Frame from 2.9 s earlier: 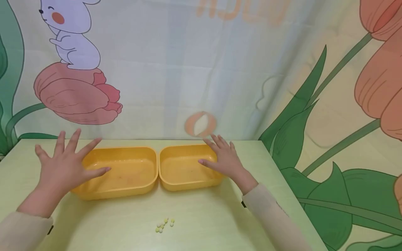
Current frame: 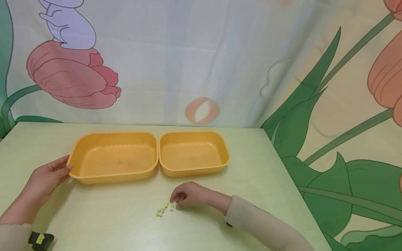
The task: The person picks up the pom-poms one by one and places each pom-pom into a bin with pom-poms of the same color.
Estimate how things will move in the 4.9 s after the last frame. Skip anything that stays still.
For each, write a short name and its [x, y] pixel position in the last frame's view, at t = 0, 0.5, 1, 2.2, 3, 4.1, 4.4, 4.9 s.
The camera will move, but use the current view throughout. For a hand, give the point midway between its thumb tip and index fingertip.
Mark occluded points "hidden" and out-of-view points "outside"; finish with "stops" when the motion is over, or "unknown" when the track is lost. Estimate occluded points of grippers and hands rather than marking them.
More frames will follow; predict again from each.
small yellow pom-pom: [172, 205] [173, 205] [173, 200] [182, 173] [183, 148] [182, 158] [183, 161] [183, 163]
right hand: [176, 199] [176, 199] [175, 196] [185, 171] [185, 148] [184, 156] [185, 158] [185, 160]

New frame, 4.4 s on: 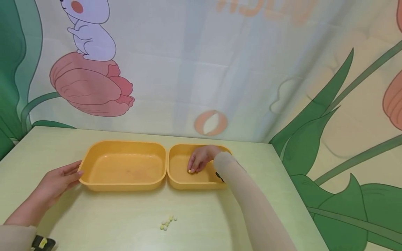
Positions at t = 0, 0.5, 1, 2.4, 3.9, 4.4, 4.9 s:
right hand: [192, 169] [192, 171] [191, 171] [195, 152] [185, 205] [180, 212] [179, 212]

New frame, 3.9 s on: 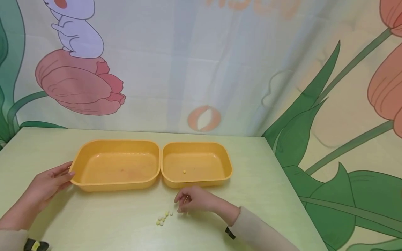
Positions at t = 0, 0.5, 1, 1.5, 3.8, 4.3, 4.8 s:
small white pom-pom: [171, 214] [171, 214] [171, 214] [172, 212] [133, 130] [117, 139] [110, 150]
right hand: [180, 200] [175, 208] [175, 208] [176, 207] [140, 132] [125, 139] [118, 149]

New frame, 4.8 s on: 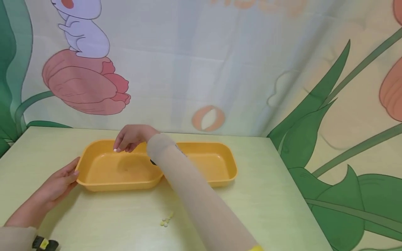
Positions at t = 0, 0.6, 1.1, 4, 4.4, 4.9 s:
small white pom-pom: [115, 150] [117, 164] [120, 170] [117, 176] stops
right hand: [123, 149] [125, 161] [129, 166] [168, 176] [174, 194] [176, 204]

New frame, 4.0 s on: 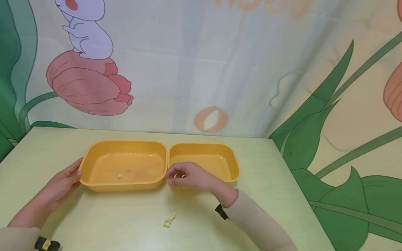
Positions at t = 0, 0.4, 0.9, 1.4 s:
right hand: [170, 177] [176, 195] [178, 205] [178, 207]

